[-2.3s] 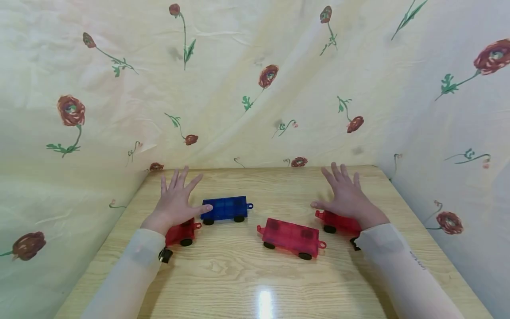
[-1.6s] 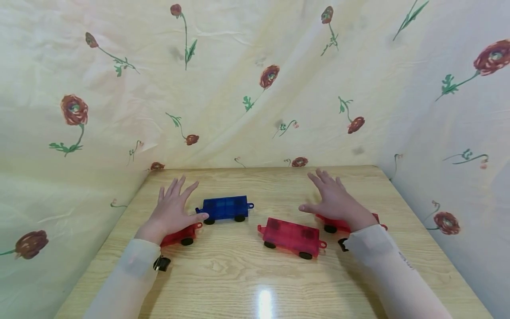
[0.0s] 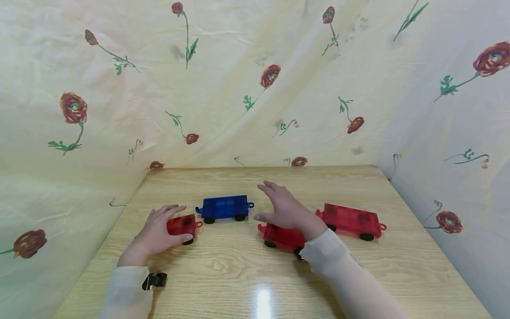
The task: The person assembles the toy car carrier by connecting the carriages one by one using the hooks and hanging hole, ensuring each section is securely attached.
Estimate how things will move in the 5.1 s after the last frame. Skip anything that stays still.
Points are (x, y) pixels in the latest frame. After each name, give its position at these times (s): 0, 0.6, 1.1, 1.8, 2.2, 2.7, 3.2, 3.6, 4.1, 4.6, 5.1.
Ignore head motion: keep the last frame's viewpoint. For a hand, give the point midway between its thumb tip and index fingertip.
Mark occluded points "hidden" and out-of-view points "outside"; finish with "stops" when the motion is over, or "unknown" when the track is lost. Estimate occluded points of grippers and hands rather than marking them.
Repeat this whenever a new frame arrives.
blue toy carriage: (225, 207) (225, 207) (225, 207) (224, 207) (227, 207) (229, 208) (227, 208) (227, 210) (229, 214) (227, 217) (227, 218)
right hand: (264, 201) (250, 208) (247, 213) (249, 216) (250, 219) stops

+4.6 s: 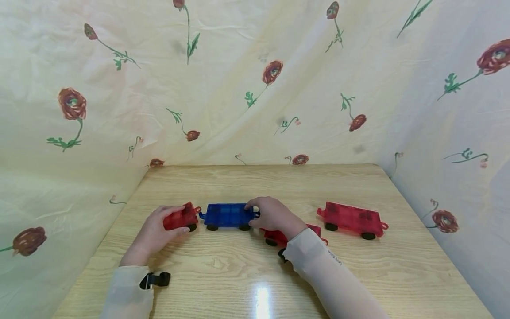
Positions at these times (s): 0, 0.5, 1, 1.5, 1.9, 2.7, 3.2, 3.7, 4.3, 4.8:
left hand: (195, 218) (198, 221) (196, 220) (196, 223) (196, 224) (196, 223) (200, 218) (213, 215) (237, 216) (248, 223)
right hand: (255, 217) (254, 217) (254, 217) (254, 218) (255, 218) (254, 215) (264, 213) (280, 218) (293, 227) (300, 235)

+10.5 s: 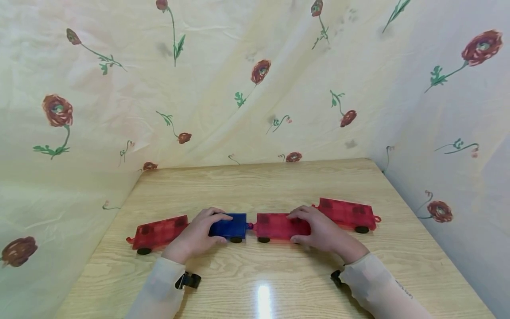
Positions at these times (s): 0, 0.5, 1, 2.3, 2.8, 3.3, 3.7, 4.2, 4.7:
blue toy carriage: (224, 227) (221, 226) (222, 226) (218, 225) (218, 225) (212, 226) (212, 226) (217, 225) (219, 225)
left hand: (239, 230) (235, 230) (238, 227) (286, 223) (297, 232) (288, 232) (288, 232) (293, 231) (295, 228)
right hand: (297, 229) (297, 229) (298, 229) (345, 213) (345, 217) (344, 220) (344, 221) stops

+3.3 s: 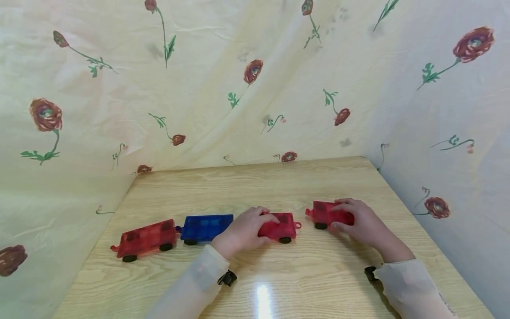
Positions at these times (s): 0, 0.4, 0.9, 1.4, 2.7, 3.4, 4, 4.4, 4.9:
red toy carriage: (147, 238) (147, 239) (151, 238) (153, 237) stops
blue toy carriage: (207, 228) (207, 228) (212, 227) (214, 227) stops
pinkish-red toy carriage: (273, 227) (273, 226) (277, 226) (279, 223) (283, 220) (282, 220) (280, 222) stops
left hand: (284, 233) (284, 232) (288, 231) (291, 228) (296, 225) (294, 226) (291, 227) (291, 228) (284, 226)

